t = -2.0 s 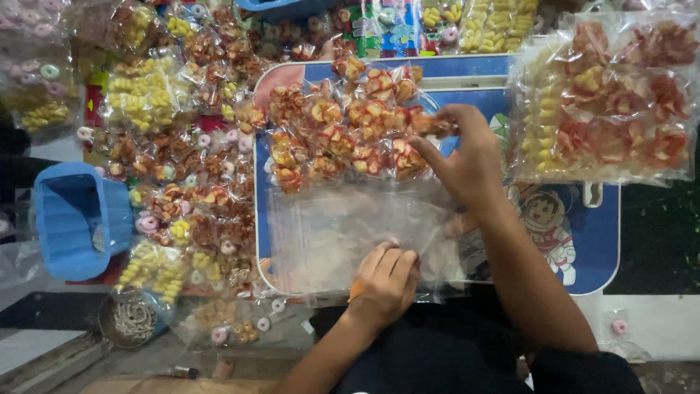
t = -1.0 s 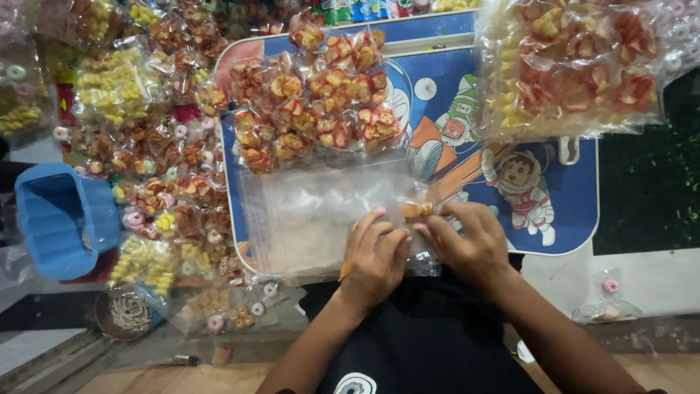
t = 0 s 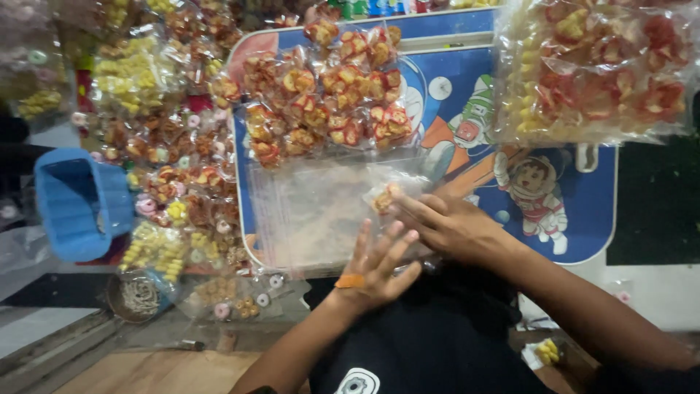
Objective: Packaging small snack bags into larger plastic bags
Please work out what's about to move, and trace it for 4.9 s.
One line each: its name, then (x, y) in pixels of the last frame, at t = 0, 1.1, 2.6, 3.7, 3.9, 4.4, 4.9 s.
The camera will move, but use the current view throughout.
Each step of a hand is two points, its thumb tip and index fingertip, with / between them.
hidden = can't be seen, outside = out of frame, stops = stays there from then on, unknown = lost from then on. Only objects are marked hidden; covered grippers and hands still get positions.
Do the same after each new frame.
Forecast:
large clear plastic bag: (348, 217) (351, 217) (372, 233) (365, 233) (367, 233) (366, 231) (365, 227)
small packet of orange chips: (383, 201) (379, 203) (340, 196) (328, 189) (328, 189) (331, 187) (328, 183)
left hand: (417, 269)/(419, 267) (413, 270)/(426, 269) (333, 222)/(323, 201) (336, 218)/(337, 205) (327, 215)/(334, 205) (309, 208)/(315, 199) (302, 214)/(308, 199)
right hand: (421, 218)/(391, 214) (405, 251)/(385, 220) (360, 262)/(348, 219) (344, 257)/(340, 210) (338, 260)/(331, 213) (328, 250)/(315, 207) (329, 253)/(326, 198)

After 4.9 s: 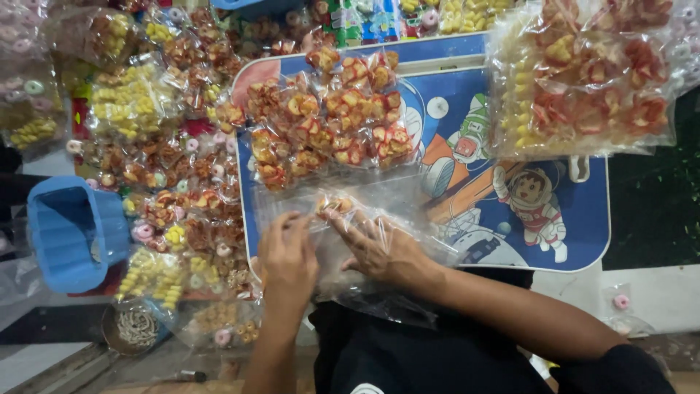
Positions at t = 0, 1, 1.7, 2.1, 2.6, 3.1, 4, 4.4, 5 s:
large clear plastic bag: (370, 246) (371, 238) (361, 232) (361, 235) (363, 239) stops
small packet of orange chips: (334, 205) (311, 203) stops
small packet of red-edged chips: (392, 140) (392, 140) (400, 143) (461, 209) (417, 232) (382, 238) (319, 237) (316, 236) (315, 245)
left hand: (306, 236)/(312, 221) (313, 227)/(309, 214) (417, 255)/(412, 240) (388, 263)/(402, 255) (423, 268)/(428, 250) (318, 231)/(318, 215) (304, 220)/(300, 200) (308, 219)/(302, 198) (297, 221)/(303, 200)
right hand: (336, 274)/(330, 219) (466, 247)/(453, 236) (407, 136)/(416, 113) (474, 211)/(490, 193) (435, 241)/(425, 226) (408, 246)/(394, 225) (345, 266)/(333, 246) (339, 271)/(320, 248) (340, 279)/(323, 252)

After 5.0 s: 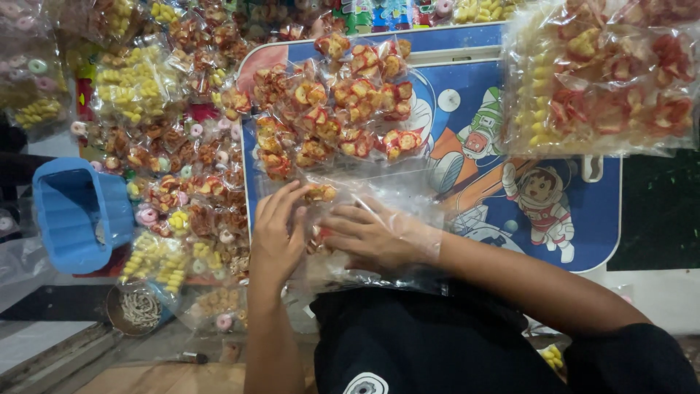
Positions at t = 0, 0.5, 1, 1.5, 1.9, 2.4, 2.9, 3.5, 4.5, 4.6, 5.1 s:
small packet of red-edged chips: (320, 233) (314, 226) (314, 223) (318, 216) (324, 217) (331, 220) (327, 221) hidden (316, 227) stops
small packet of red-edged chips: (401, 142) (401, 142) (401, 142) (401, 142) (401, 142) (401, 142) (401, 142) (407, 139) (484, 226) (480, 231) (449, 233)
left hand: (303, 209)/(310, 188) (327, 262)/(291, 202) (327, 262)/(294, 202) (333, 246)/(311, 192) (309, 235)/(320, 198) (332, 225)/(329, 198) (330, 230)/(322, 201) (341, 223)/(330, 196) (434, 246)/(443, 237) (435, 242)/(443, 234) (437, 247)/(446, 251)
right hand: (344, 269)/(328, 241) (344, 258)/(324, 231) (349, 259)/(326, 234) (343, 258)/(320, 227) (342, 256)/(326, 217) (382, 254)/(364, 219) (466, 232)/(468, 225) (407, 157)/(421, 132) (493, 234)/(483, 212) (488, 239)/(479, 212) (450, 238)/(445, 232)

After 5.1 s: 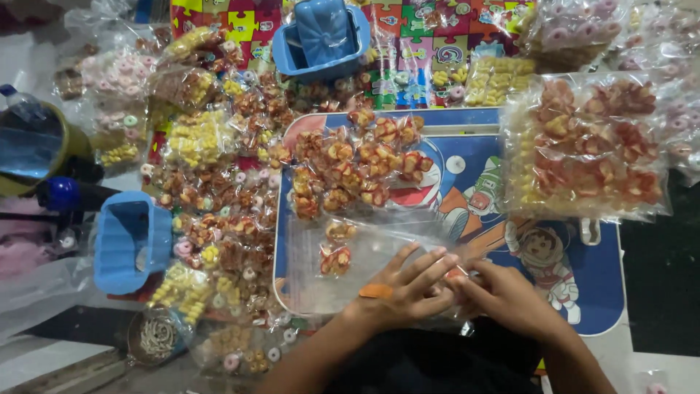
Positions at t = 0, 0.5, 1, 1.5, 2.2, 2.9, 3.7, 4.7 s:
large clear plastic bag: (388, 271) (390, 272) (390, 275) (387, 274) (386, 278) (387, 286) (388, 297) (391, 287)
small packet of red-edged chips: (455, 278) (402, 257) (379, 277) (356, 294) (337, 290) (329, 287) hidden (329, 289)
left hand: (441, 284)/(450, 289) (450, 305)/(458, 306) (325, 254)/(340, 236) (328, 255)/(340, 237) (328, 258)/(340, 240) (328, 268)/(335, 246) (330, 263)/(335, 242) (318, 256)/(312, 236)
right hand: (456, 283)/(453, 279) (417, 280)/(403, 260) (389, 281)/(381, 271) (365, 295)/(362, 280) (360, 302)/(356, 291) (348, 313)/(339, 298) (352, 332)/(331, 299) (362, 314)/(335, 286)

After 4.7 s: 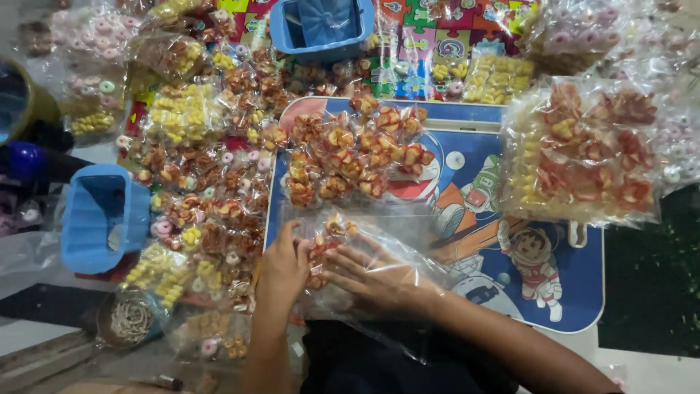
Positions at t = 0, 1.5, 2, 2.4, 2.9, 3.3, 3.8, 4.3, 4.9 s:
large clear plastic bag: (377, 279) (372, 264) (372, 264) (372, 264) (372, 264) (372, 264) (377, 263) (378, 263) (380, 269)
small packet of orange-red chips: (275, 136) (275, 136) (281, 137) (270, 136) (403, 252) (450, 270) (493, 288) (432, 266) (400, 260)
left hand: (304, 244)/(300, 223) (268, 128)/(245, 124) (270, 131)/(266, 125) (259, 128)/(255, 128) (379, 242)/(378, 242) (454, 307)/(477, 286) (444, 286)/(441, 278) (447, 297)/(433, 304) (361, 242)/(365, 231)
right hand: (347, 304)/(322, 276) (458, 251)/(454, 246) (479, 253)/(473, 249) (481, 250)/(475, 246) (424, 285)/(420, 247) (604, 305)/(581, 346) (504, 281)/(491, 279) (443, 282)/(426, 252) (412, 291)/(399, 269)

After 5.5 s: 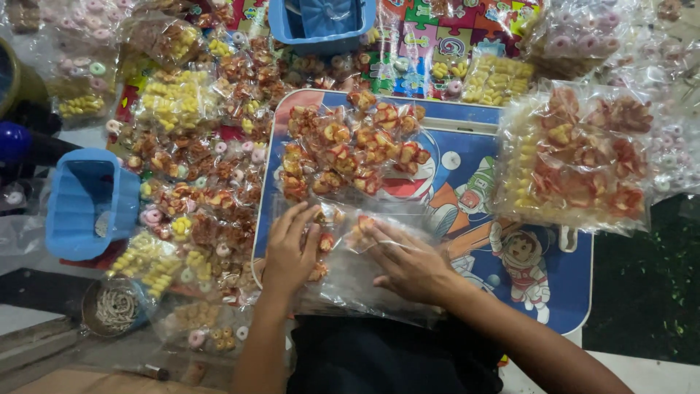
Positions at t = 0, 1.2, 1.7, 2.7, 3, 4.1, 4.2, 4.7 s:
small packet of brownish-red chips: (303, 121) (303, 121) (303, 121) (303, 121) (303, 121) (255, 96) (248, 109) (326, 230)
left hand: (315, 226)/(317, 208) (321, 226)/(322, 210) (345, 238)/(351, 230) (346, 240)/(347, 230) (306, 162)/(306, 173) (256, 102)/(244, 79) (247, 110)/(238, 82) (323, 240)/(321, 208)
right hand: (368, 286)/(365, 246) (360, 274)/(354, 237) (361, 273)/(358, 238) (417, 293)/(409, 272) (472, 270)/(467, 261) (528, 275)/(526, 288) (558, 287)/(569, 296) (572, 347)/(553, 349)

